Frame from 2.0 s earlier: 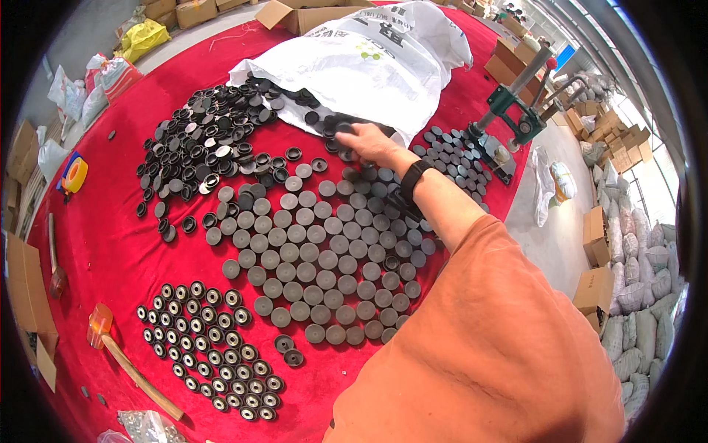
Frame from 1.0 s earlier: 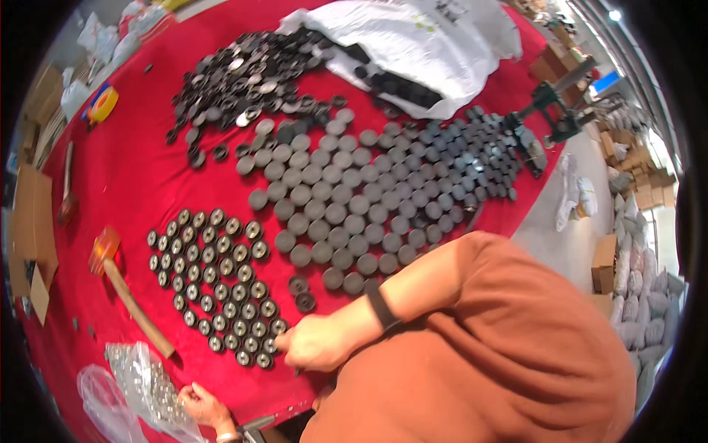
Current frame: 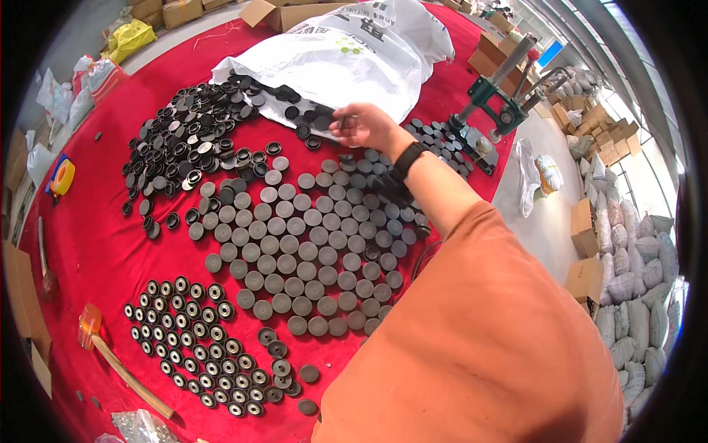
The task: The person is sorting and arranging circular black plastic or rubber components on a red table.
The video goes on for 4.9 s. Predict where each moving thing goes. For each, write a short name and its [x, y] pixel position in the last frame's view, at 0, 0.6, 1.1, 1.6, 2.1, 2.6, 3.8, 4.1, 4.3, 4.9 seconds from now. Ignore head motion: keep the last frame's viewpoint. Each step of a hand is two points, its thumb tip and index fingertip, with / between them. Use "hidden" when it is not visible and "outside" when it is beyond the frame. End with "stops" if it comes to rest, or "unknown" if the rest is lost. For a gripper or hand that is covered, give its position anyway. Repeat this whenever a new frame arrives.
black plastic cap: hidden [283, 335] [258, 363] [237, 364] stops
black plastic cap: [278, 349] [278, 349] [278, 349] [278, 349] [278, 349] [278, 349] [278, 349] [278, 349] [268, 337] [238, 296]
right hand: [338, 111]/[333, 117] [295, 340]/[303, 326] [269, 351]/[259, 341] [267, 358]/[244, 350] [276, 360]/[248, 347] [272, 325]/[265, 314] [248, 303]/[226, 288] [258, 311]/[242, 301] [277, 344]/[276, 340] [245, 301]/[237, 285]

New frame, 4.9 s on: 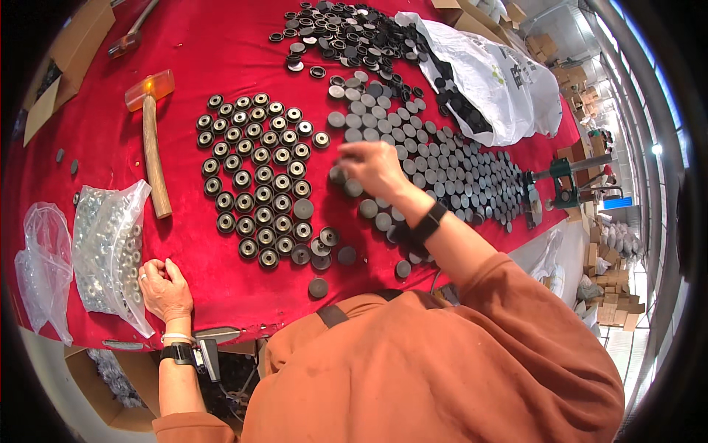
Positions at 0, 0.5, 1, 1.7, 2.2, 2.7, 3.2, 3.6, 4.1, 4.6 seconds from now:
black plastic cap: [345, 156] [321, 136] [319, 137] [323, 139] [323, 139] [323, 139] [323, 139] hidden hidden hidden
black plastic cap: [329, 236] [329, 236] [329, 236] [317, 126] [306, 126] stops
black plastic cap: [346, 255] [346, 255] [346, 255] [346, 255] [346, 255] [346, 255] [351, 247] [301, 147] stops
right hand: [338, 167]/[339, 153] [332, 155]/[323, 140] [328, 170]/[321, 151] [323, 132]/[320, 124] [318, 149]/[307, 126] [324, 184]/[326, 175] [349, 254]/[352, 238] [303, 145]/[307, 141] [304, 149]/[320, 151] [306, 157]/[304, 148]

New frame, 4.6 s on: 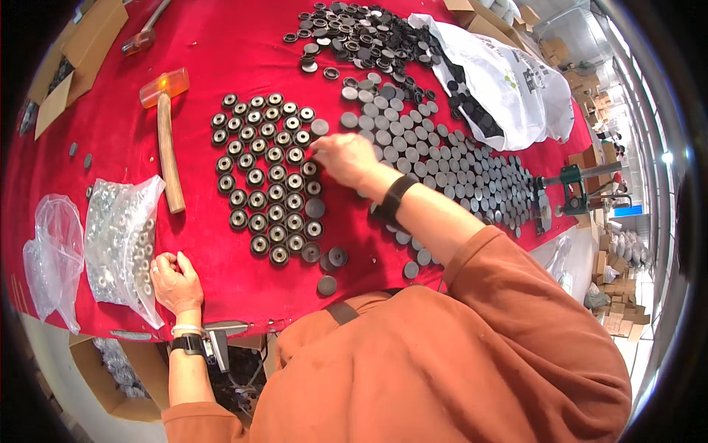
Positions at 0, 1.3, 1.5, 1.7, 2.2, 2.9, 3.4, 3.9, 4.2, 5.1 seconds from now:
black plastic cap: [311, 253] [311, 253] [311, 253] [311, 253] [311, 253] [311, 253] [311, 256] [292, 240] [293, 242] [349, 216]
black plastic cap: [337, 257] [312, 226] [311, 230] [312, 231] [311, 231] [316, 230] hidden hidden hidden hidden
black plastic cap: [329, 262] [329, 262] [329, 262] [329, 262] [329, 262] [329, 262] hidden hidden hidden [340, 254]
right hand: [319, 157]/[317, 148] [322, 234]/[312, 218] [329, 248]/[313, 223] [329, 256]/[310, 231] [346, 258]/[321, 233] [342, 249]/[321, 224] [316, 259]/[315, 238] [305, 250]/[295, 241] [313, 264]/[299, 244] [336, 261]/[338, 248]

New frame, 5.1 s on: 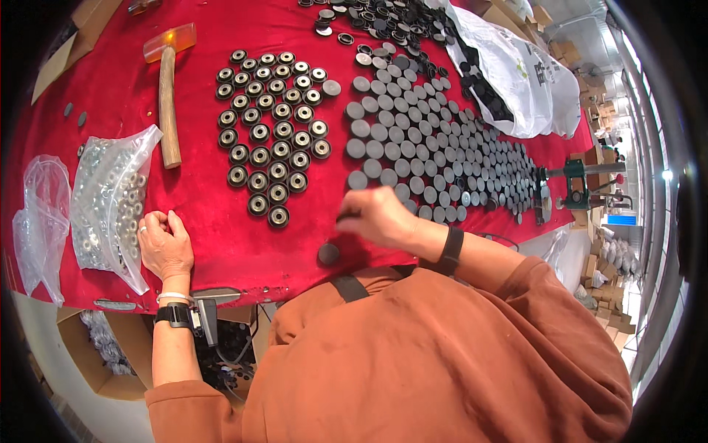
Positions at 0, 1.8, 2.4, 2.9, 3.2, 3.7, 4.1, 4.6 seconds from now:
black plastic cap: [329, 254] [316, 124] [324, 127] hidden hidden hidden hidden hidden
black plastic cap: hidden [416, 242] [416, 242] [416, 242] [416, 242] [416, 242] [408, 219] [338, 179]
right hand: [341, 227]/[343, 214] [322, 138]/[317, 122] [327, 153]/[321, 130] [332, 111]/[328, 87] [330, 109]/[328, 85] [412, 234]/[422, 225] [408, 236]/[407, 229] [338, 192]/[335, 174]

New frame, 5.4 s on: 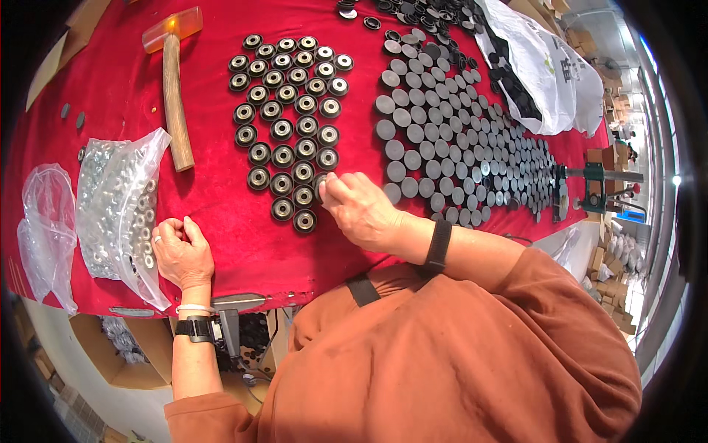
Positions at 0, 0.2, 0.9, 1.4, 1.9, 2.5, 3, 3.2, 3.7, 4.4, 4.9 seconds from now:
black plastic cap: [324, 189] [320, 189] [322, 183] [324, 185] [368, 170] [375, 168] [375, 168] [375, 168] [375, 168] hidden hidden
black plastic cap: hidden hidden hidden hidden hidden [426, 223] [412, 236] [340, 221] [297, 219] [351, 165] [375, 162]
black wheel with metal insert: [304, 220] [304, 220] [304, 220] [304, 220] [304, 220] [304, 220] [304, 220] [304, 220] [297, 223] [349, 167] [375, 165]
left hand: [186, 219]/[181, 228] [186, 221]/[181, 229] [185, 218]/[180, 228] [185, 219]/[180, 228] [181, 213]/[176, 222] [176, 211]/[168, 219] [182, 214]/[175, 222] [183, 212]/[177, 222] [185, 217]/[178, 226] [177, 218]/[169, 221] [181, 226]/[176, 233]
right hand: [334, 207]/[325, 185] [328, 205]/[319, 185] [332, 196]/[330, 178] [333, 202]/[326, 185] [372, 182]/[368, 167] [426, 231]/[431, 220] [406, 243]/[411, 229] [342, 236]/[338, 216] [311, 243]/[305, 223] [350, 222]/[350, 214] [378, 202]/[379, 189]

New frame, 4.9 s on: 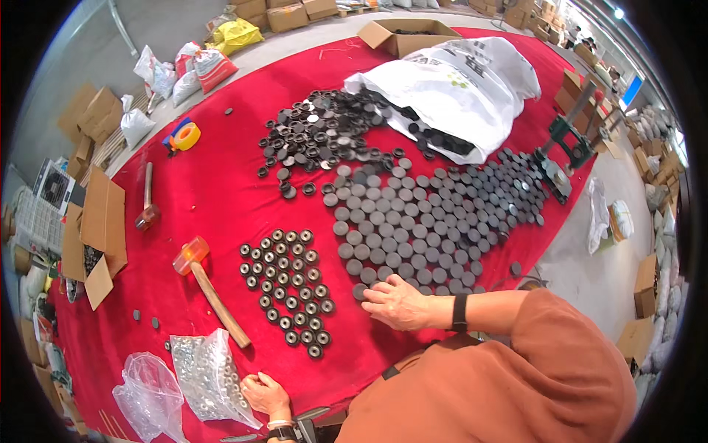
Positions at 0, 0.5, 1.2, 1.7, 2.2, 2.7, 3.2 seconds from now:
black plastic cap: [361, 291] [376, 305] stops
black wheel with metal insert: [361, 293] [376, 307] stops
right hand: [378, 315]/[373, 306] [406, 180]/[407, 173] [334, 160]/[350, 141] [338, 187]/[349, 173] [313, 192]/[324, 165] [294, 197]/[289, 190] [342, 152]/[339, 153]

